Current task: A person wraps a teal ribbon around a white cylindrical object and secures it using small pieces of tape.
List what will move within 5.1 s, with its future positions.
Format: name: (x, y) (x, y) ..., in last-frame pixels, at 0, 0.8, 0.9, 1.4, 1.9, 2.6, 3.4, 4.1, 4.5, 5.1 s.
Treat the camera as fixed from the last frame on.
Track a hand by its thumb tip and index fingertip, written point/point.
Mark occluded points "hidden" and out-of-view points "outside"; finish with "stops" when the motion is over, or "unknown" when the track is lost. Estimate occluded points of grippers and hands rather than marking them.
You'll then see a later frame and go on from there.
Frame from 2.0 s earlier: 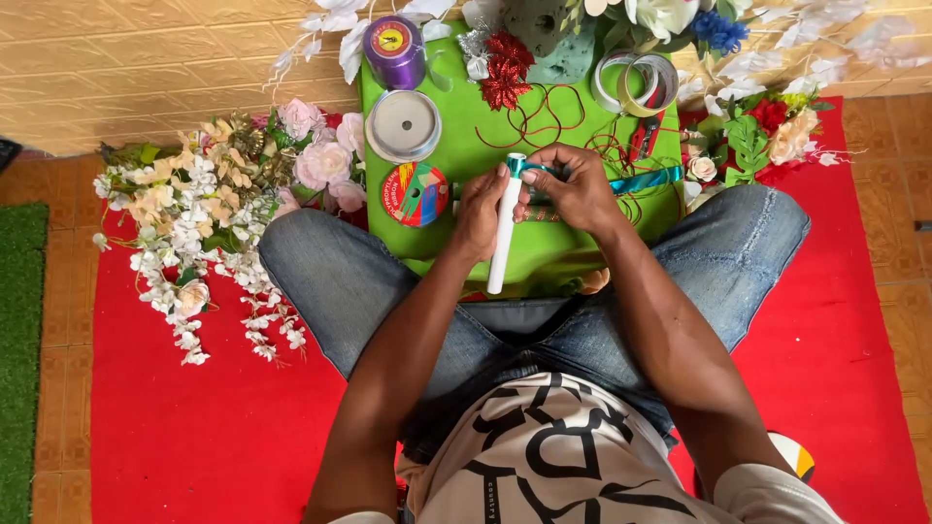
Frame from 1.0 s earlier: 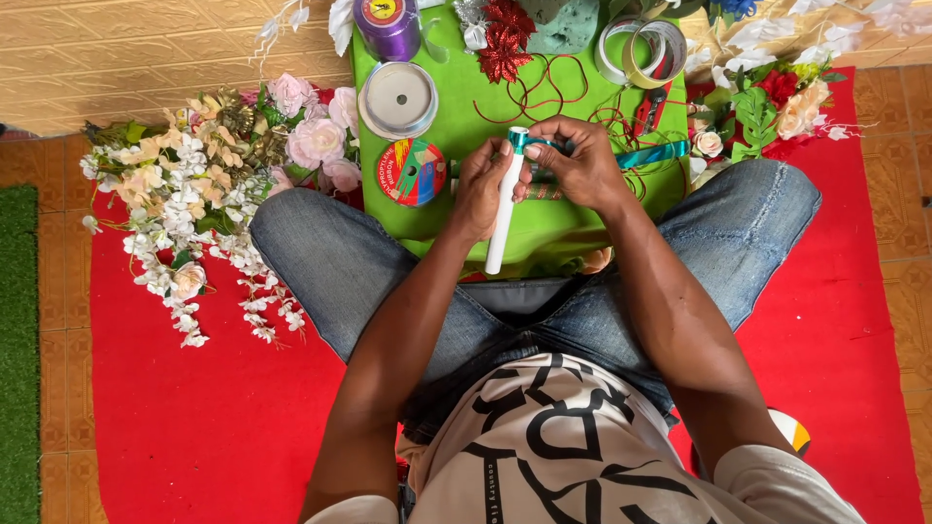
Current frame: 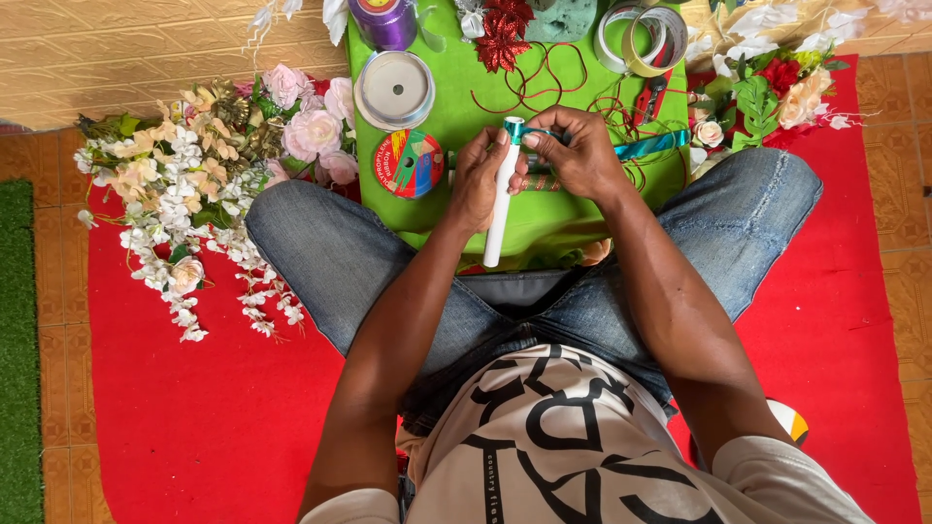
white cylindrical tube: (502, 194) (507, 187) (505, 190) (501, 190) (504, 192) (518, 158) (511, 180) (504, 177) (498, 169) (494, 169)
shiny teal ribbon: (623, 150) (630, 160) (629, 156) (627, 154) (634, 156) (638, 153) (639, 152) (637, 157) (636, 163) (630, 176)
left hand: (505, 133)/(514, 143) (506, 138)/(519, 146) (501, 132)/(517, 144) (501, 133)/(507, 152) (506, 138)/(523, 159) (530, 154)/(519, 124) (513, 149)/(521, 125) (511, 148)/(520, 130) (505, 140)/(513, 120) (498, 139)/(506, 118)
right hand: (519, 140)/(520, 138) (524, 138)/(525, 134) (520, 138)/(523, 133) (518, 137)/(520, 128) (523, 140)/(516, 138) (537, 123)/(533, 116) (530, 127)/(530, 109) (527, 131)/(526, 112) (540, 121)/(530, 115) (523, 145)/(514, 145)

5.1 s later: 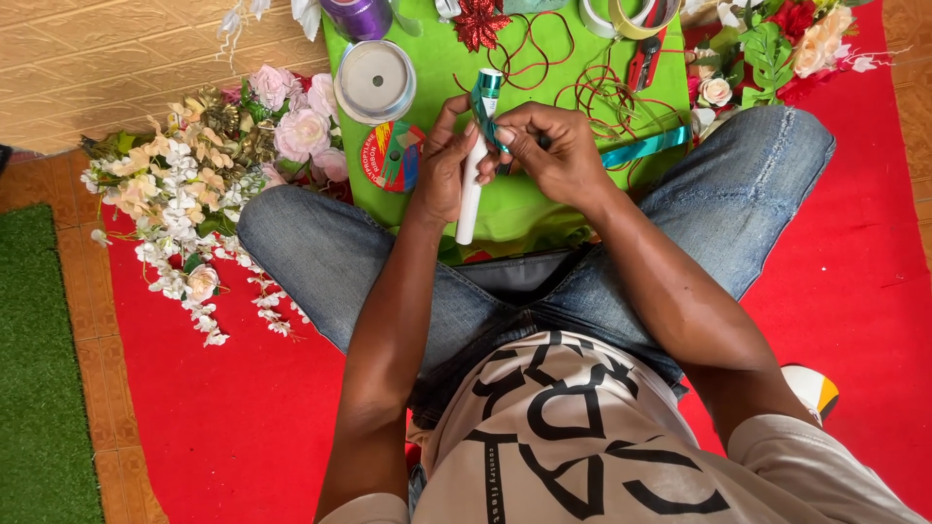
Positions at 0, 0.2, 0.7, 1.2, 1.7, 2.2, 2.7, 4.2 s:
white cylindrical tube: (476, 159) (476, 158) (474, 155) (476, 131) (485, 129) (487, 133) (489, 132) (469, 127)
shiny teal ribbon: (613, 156) (613, 155) (616, 157) (611, 141) (619, 128) (610, 123) (605, 126) (613, 134)
left hand: (476, 128)/(483, 104) (477, 127)/(483, 104) (481, 122)/(482, 100) (486, 128)/(484, 94) (494, 131)/(490, 97) (497, 134)/(492, 98) (499, 134)/(493, 101) (480, 123)/(472, 93)
right hand: (498, 133)/(490, 133) (499, 133)/(492, 132) (502, 127)/(502, 131) (507, 115)/(515, 101) (523, 102)/(536, 93) (502, 116)/(516, 112) (506, 119)/(519, 117) (512, 116)/(523, 126)

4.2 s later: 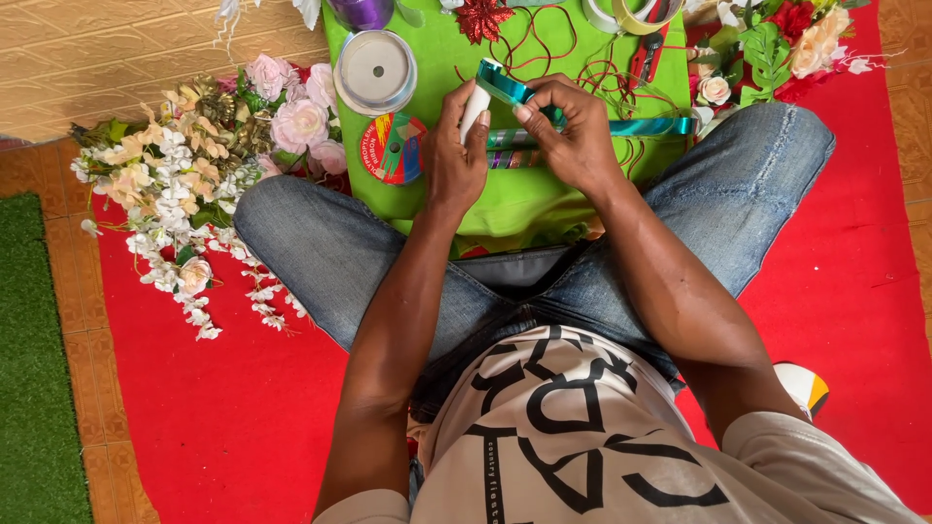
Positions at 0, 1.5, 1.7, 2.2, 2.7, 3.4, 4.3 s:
white cylindrical tube: (472, 119) (473, 136) (474, 140) (487, 153) stops
shiny teal ribbon: (617, 128) (625, 140) (626, 138) (628, 137) stops
left hand: (484, 115)/(476, 84) (483, 111)/(473, 82) (486, 110)/(477, 84) (487, 115)/(491, 93) (487, 121)/(500, 102) (496, 121)/(506, 120) (490, 114)/(506, 122)
right hand: (517, 108)/(527, 119) (520, 98)/(531, 106) (520, 97)/(533, 105) (519, 96)/(534, 103) (514, 105)/(526, 109) (511, 109)/(525, 112) (510, 109)/(522, 99)

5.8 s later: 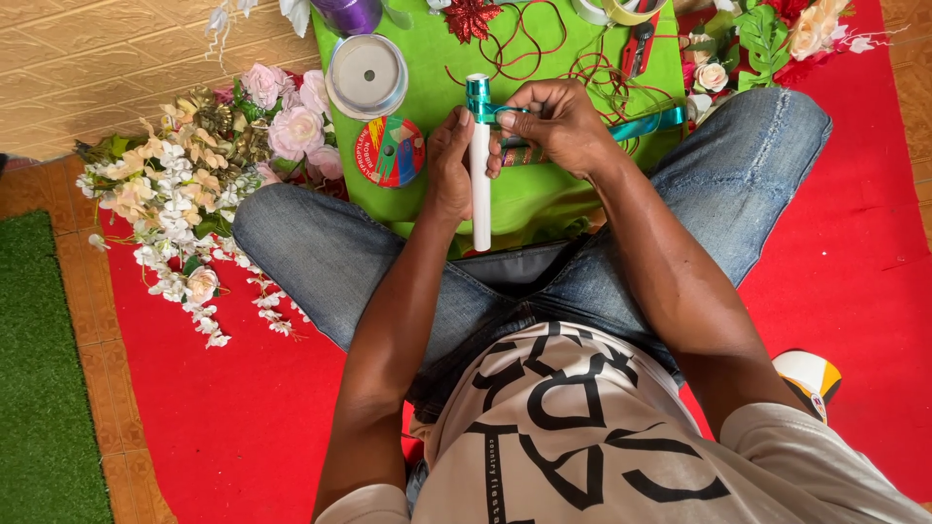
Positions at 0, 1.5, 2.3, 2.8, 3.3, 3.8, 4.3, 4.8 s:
left hand: (470, 114)/(476, 133) (465, 113)/(472, 126) (465, 108)/(485, 123) (470, 108)/(476, 114) (468, 109)/(473, 117) (468, 113)/(475, 128) (470, 116)/(496, 132) (480, 117)/(490, 129)

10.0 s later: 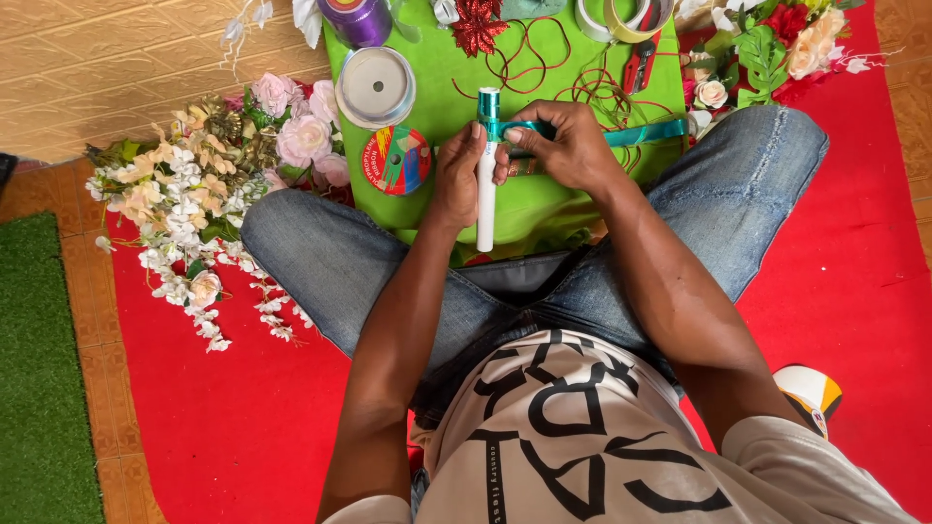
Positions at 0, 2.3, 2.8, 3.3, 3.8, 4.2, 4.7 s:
white cylindrical tube: (486, 170) (434, 148) (473, 159) (483, 164) stops
shiny teal ribbon: (615, 138) (549, 90) (598, 107) (601, 109) (601, 115) (608, 125) (614, 126)
left hand: (479, 127)/(495, 141) (413, 103)/(434, 114) (477, 117)/(482, 137) (488, 124)/(497, 140) (491, 124)/(500, 142) (479, 122)/(490, 139) (487, 123)/(494, 132)
right hand: (505, 131)/(506, 128) outside (504, 126)/(509, 122) (498, 137)/(511, 132) (497, 138)/(515, 142) (499, 137)/(502, 149) (503, 132)/(505, 146)

